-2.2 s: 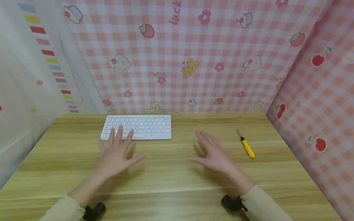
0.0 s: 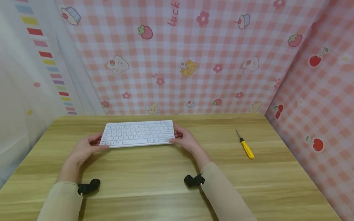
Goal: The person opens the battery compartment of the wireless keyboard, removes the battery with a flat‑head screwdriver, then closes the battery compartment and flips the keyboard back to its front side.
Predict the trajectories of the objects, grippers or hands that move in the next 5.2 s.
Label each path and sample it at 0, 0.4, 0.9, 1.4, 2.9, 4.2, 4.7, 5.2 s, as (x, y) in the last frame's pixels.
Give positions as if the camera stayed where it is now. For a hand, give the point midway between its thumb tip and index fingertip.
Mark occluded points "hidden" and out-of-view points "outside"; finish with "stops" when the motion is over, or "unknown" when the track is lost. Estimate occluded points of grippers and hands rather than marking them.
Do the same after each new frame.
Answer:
white wireless keyboard: (138, 134) (141, 138) (153, 143) (172, 151) (173, 155) stops
left hand: (109, 138) (111, 140) (120, 145) (136, 153) (137, 158) (183, 148) (203, 151) (207, 154)
right hand: (171, 131) (173, 134) (187, 142) (206, 149) (206, 153) (207, 152) (208, 152) (215, 147)

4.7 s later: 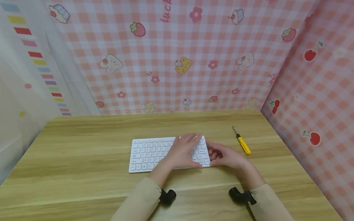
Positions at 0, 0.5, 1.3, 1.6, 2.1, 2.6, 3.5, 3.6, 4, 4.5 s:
white wireless keyboard: (169, 154) (169, 154) (171, 151) (171, 142) (180, 138) (185, 127) (188, 127) (188, 128) (186, 134) (180, 144)
left hand: (200, 148) (204, 151) (207, 147) (208, 135) (207, 119) (191, 108) (174, 109) (171, 111) (157, 125) (148, 141)
right hand: (205, 149) (212, 144) (221, 134) (222, 131) (214, 131) (206, 137) (204, 139) (206, 139) (214, 137) (210, 140)

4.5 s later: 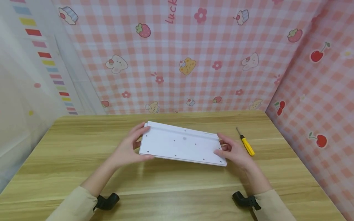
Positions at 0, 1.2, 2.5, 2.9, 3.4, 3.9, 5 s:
white wireless keyboard: (183, 144) (175, 155) (175, 158) stops
small white battery cover: (209, 134) (209, 134) (209, 134) (209, 134) (209, 134) (209, 134) (197, 143)
left hand: (152, 141) (142, 156) (143, 159) (143, 159) (143, 156) (157, 141) (168, 142)
right hand: (214, 141) (206, 144) (205, 146) (205, 147) (205, 146) (202, 138) (196, 142)

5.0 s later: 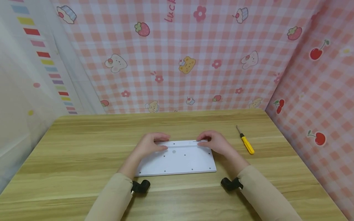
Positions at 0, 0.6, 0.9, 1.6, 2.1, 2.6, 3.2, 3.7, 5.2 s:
small white battery cover: (197, 142) (197, 142) (198, 142) (210, 129) (211, 131) stops
right hand: (196, 141) (196, 141) (197, 140) (208, 127) (209, 129) (210, 128) (214, 127) (230, 131) (241, 141)

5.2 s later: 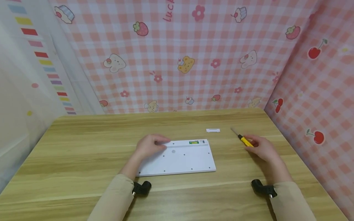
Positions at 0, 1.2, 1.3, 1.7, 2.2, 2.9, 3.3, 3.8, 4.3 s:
yellow-handled screwdriver: (244, 139) (235, 131) (233, 131) (229, 132) (221, 133) (214, 132) (209, 131) stops
right hand: (240, 140) (236, 132) (235, 133) (231, 132) (223, 129) (215, 127) (209, 126) stops

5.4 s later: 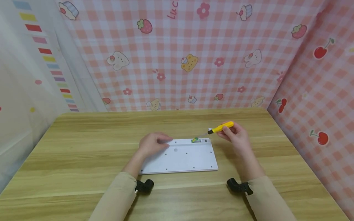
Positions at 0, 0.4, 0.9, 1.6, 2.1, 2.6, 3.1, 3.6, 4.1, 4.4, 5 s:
yellow-handled screwdriver: (216, 130) (217, 129) (223, 128) (243, 127) (257, 128) (253, 132) (249, 135) (247, 138) (247, 139) (247, 139) hidden
right hand: (220, 125) (220, 124) (226, 124) (244, 124) (256, 126) (253, 131) (248, 134) (243, 138) (243, 138) (244, 138) (221, 134)

